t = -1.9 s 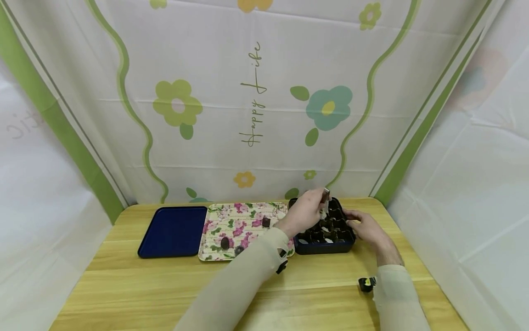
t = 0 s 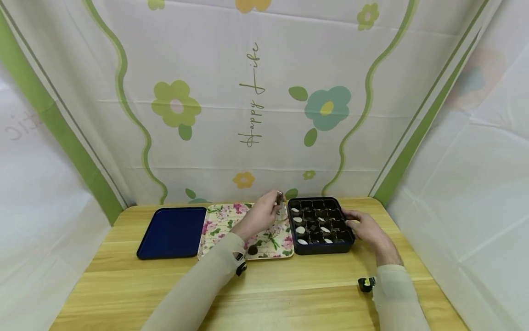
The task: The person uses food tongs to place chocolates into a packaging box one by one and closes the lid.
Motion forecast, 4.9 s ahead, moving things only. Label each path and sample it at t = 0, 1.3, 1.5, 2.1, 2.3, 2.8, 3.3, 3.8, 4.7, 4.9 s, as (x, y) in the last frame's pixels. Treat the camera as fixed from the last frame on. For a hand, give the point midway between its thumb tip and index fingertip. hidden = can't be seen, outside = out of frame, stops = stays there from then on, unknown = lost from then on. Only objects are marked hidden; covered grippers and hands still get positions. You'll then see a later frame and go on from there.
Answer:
small food tongs: (281, 206) (246, 213) (245, 209) (250, 215) (252, 217) (255, 222) (270, 205) (299, 195) (317, 190) (313, 191)
white chocolate: hidden (248, 239) (248, 239) (250, 237) (251, 236) (253, 235) (270, 219) (299, 208) (318, 209) (318, 209)
left hand: (282, 205) (249, 208) (247, 204) (253, 211) (254, 216) (257, 221) (273, 206) (301, 192) (319, 186) (315, 187)

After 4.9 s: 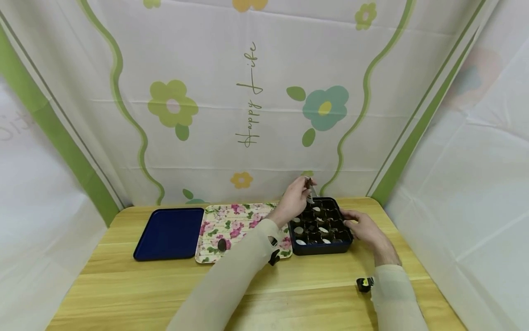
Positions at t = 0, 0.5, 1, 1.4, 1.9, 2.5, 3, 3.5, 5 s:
small food tongs: (311, 191) (284, 193) (262, 211) (262, 213) (260, 208) (257, 210) (257, 219) (254, 216) (340, 219)
square dark chocolate: (263, 224) (263, 224) (263, 224) (264, 223) (263, 230) (259, 235) (260, 232) (259, 232) (340, 235)
left hand: (313, 187) (287, 191) (266, 210) (265, 212) (263, 206) (260, 205) (259, 219) (257, 214) (345, 216)

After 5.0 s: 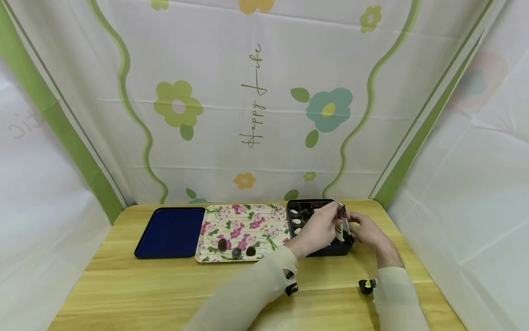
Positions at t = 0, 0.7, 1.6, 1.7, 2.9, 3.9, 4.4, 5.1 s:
small food tongs: (341, 222) (334, 218) (268, 226) (262, 227) (248, 230) (242, 227) (246, 232) (253, 225)
round dark chocolate: (250, 251) (250, 251) (250, 251) (250, 251) (253, 235) (252, 238) (252, 238) (258, 234)
left hand: (346, 219) (338, 216) (272, 225) (265, 228) (249, 230) (243, 228) (248, 234) (254, 225)

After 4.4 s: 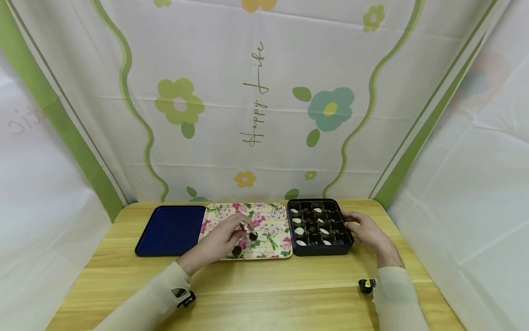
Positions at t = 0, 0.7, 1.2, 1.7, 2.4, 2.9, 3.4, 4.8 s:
small food tongs: (246, 231) (254, 224) (249, 210) (244, 203) (249, 209) (257, 213) (253, 232) (259, 216)
round dark chocolate: (253, 236) (258, 232) (256, 235) (256, 227) (259, 226) (260, 226) (263, 230) (258, 232)
left hand: (248, 232) (255, 223) (251, 204) (245, 195) (251, 205) (259, 211) (253, 232) (262, 217)

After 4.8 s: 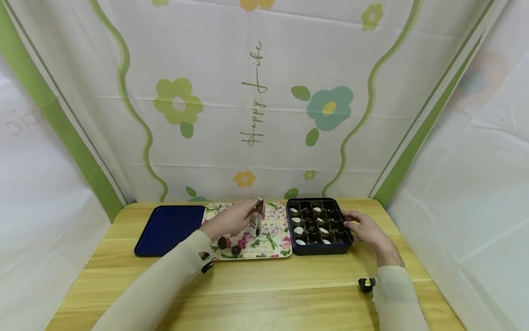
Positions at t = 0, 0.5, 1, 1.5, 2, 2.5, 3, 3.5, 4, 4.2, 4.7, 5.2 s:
small food tongs: (258, 216) (282, 206) (320, 206) (336, 210) (325, 204) (286, 209) (251, 219) (231, 233) (233, 235) (233, 232) (231, 219) (234, 221)
round dark chocolate: (257, 232) (280, 222) (318, 221) (334, 226) hidden hidden hidden hidden hidden hidden hidden hidden
left hand: (261, 217) (286, 209) (326, 206) (342, 208) (330, 202) (289, 209) (254, 222) (233, 236) (234, 236) (234, 230) (229, 211) (234, 217)

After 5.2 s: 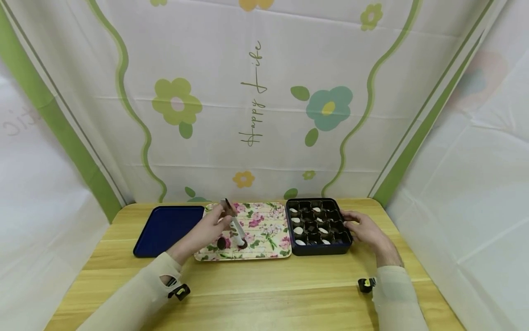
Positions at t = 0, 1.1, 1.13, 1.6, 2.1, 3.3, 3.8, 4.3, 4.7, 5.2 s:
small food tongs: (234, 222) (243, 230) (243, 228) (265, 210) (301, 198) (327, 194) (295, 193) (261, 203) (241, 213) (218, 232)
round gray-topped chocolate: (242, 244) (244, 245) (244, 243) (268, 226) (302, 213) (329, 214) hidden hidden hidden hidden
left hand: (234, 217) (246, 232) (246, 231) (268, 215) (304, 200) (333, 194) (300, 193) (267, 203) (243, 218) (219, 230)

